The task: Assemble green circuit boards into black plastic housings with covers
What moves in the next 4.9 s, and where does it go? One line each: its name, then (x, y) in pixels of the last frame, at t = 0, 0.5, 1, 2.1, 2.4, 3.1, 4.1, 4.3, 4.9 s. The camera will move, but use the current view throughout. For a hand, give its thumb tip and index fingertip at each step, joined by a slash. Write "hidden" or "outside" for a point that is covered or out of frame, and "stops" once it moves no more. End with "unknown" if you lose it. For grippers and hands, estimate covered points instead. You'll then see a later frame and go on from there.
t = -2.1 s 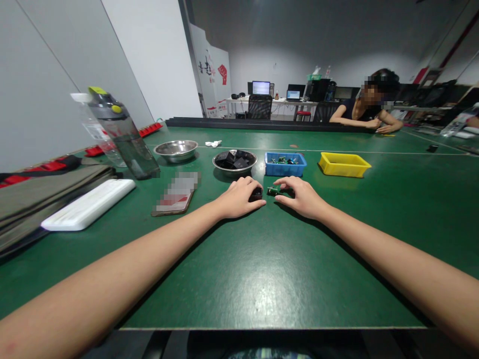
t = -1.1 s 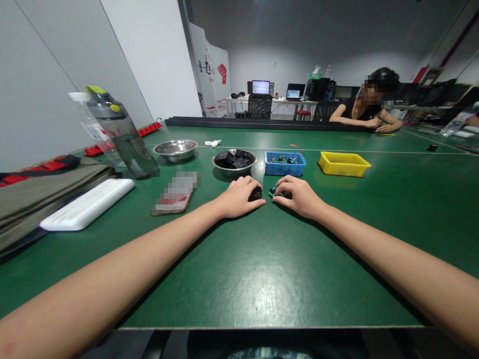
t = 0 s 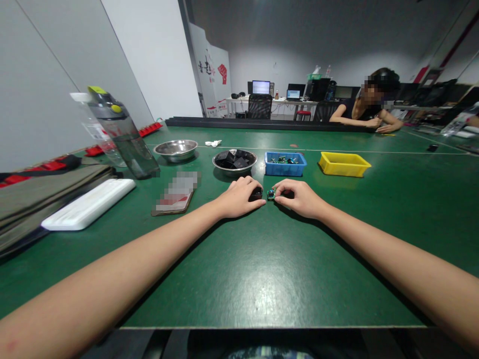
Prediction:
yellow plastic bin: (344, 164) (344, 164) (345, 154) (281, 166) (280, 167) (282, 167) (342, 164) stops
black plastic cover: hidden hidden hidden hidden hidden (269, 186) (271, 209) stops
left hand: (265, 202)/(261, 193) (265, 201)/(261, 187) (265, 201)/(261, 183) (276, 196)/(278, 185) (278, 198)/(278, 185) (263, 187)/(274, 179) (268, 208)/(275, 205) (268, 205)/(274, 207) (280, 207)/(276, 197)
right hand: (276, 199)/(277, 201) (310, 168)/(313, 157) (328, 167)/(340, 165) (286, 198)/(286, 191) (284, 199)/(286, 192) (286, 197)/(290, 190) (326, 172)/(337, 167) (317, 167)/(324, 163) (275, 202)/(280, 197)

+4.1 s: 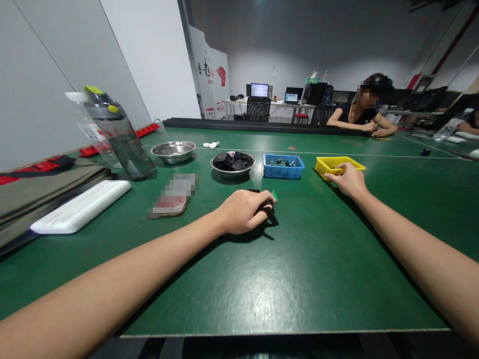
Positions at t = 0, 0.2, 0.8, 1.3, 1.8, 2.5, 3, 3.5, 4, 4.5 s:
black plastic cover: (269, 211) (269, 207) (272, 209) (276, 201) (274, 191) (275, 196) (273, 196) (274, 193) (274, 192) (277, 190)
left hand: (267, 211)/(273, 207) (266, 207)/(273, 210) (279, 210)/(275, 199) (278, 195)/(279, 195) (269, 185)/(266, 184) (274, 197)/(272, 192) (275, 197)/(270, 193) (277, 204)/(274, 187) (276, 204)/(275, 187) (274, 200)/(275, 188)
right hand: (324, 175)/(335, 170) (315, 170)/(321, 166) (274, 205)/(278, 200) (280, 197)/(279, 192) (283, 193)/(288, 191) (279, 199)/(282, 197) (278, 204)/(278, 195) (280, 200)/(279, 192) (280, 200)/(279, 191) (283, 196)/(284, 185)

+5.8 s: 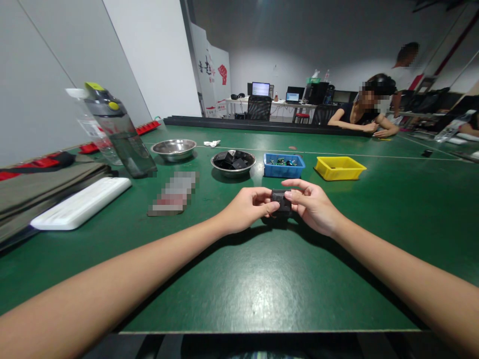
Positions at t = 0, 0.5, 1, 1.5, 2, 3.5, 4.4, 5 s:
black plastic cover: (281, 202) (279, 202) (279, 191) (279, 189) (279, 189) (295, 195) stops
left hand: (284, 208)/(282, 205) (279, 203)/(275, 186) (275, 196)/(271, 197) (275, 194)/(268, 193) (275, 196)/(270, 196) (259, 191)/(255, 182) (260, 204)/(261, 191) (259, 204)/(261, 192)
right hand: (285, 195)/(284, 186) (285, 193)/(284, 187) (284, 195)/(284, 183) (284, 191)/(286, 186) (286, 188)/(287, 186) (292, 190)/(293, 184) (288, 202)/(284, 195) (293, 202)/(283, 196)

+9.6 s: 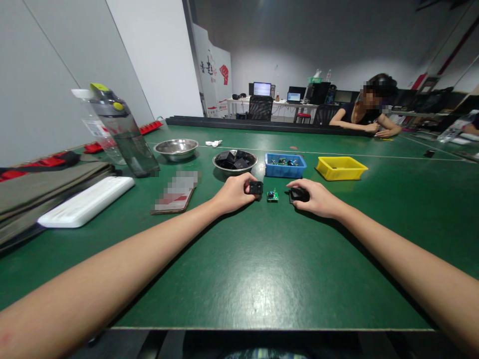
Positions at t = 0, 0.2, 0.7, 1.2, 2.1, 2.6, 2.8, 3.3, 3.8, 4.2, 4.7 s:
black plastic housing: (255, 188) (256, 188) (256, 188) (256, 186) (255, 190) (257, 192) (260, 194) (260, 196) stops
small green circuit board: (272, 196) (272, 196) (272, 196) (272, 196) (273, 197) (284, 197) (284, 196) (284, 196) (284, 198) (281, 202) (282, 203)
left hand: (255, 197)/(257, 188) (255, 197)/(257, 187) (258, 197)/(257, 188) (260, 196)/(257, 187) (261, 197)/(261, 185) (262, 202)/(258, 192) (264, 206)/(261, 194) (264, 206)/(265, 194) (264, 205)/(265, 194) stops
right hand: (294, 203)/(287, 189) (295, 203)/(286, 191) (291, 200)/(287, 191) (293, 200)/(286, 192) (279, 206)/(269, 193) (283, 202)/(277, 202) (283, 201)/(279, 197) (282, 201)/(278, 192) (281, 203)/(278, 195) (279, 208)/(276, 200) (281, 206)/(280, 205)

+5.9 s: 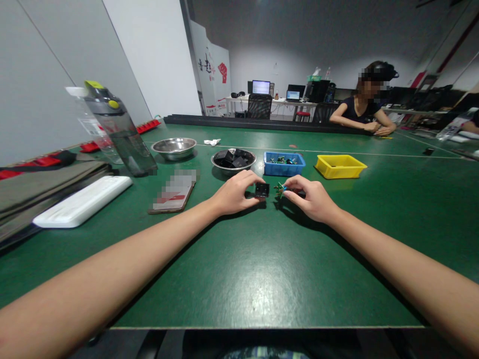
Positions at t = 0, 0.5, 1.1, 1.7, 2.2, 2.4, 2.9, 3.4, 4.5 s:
left hand: (263, 198)/(265, 188) (264, 197)/(265, 188) (263, 197)/(264, 186) (263, 197)/(264, 187) (263, 197)/(264, 187) (263, 198)/(264, 187) (261, 196)/(266, 184) (260, 193)/(267, 178) (258, 194)/(263, 183)

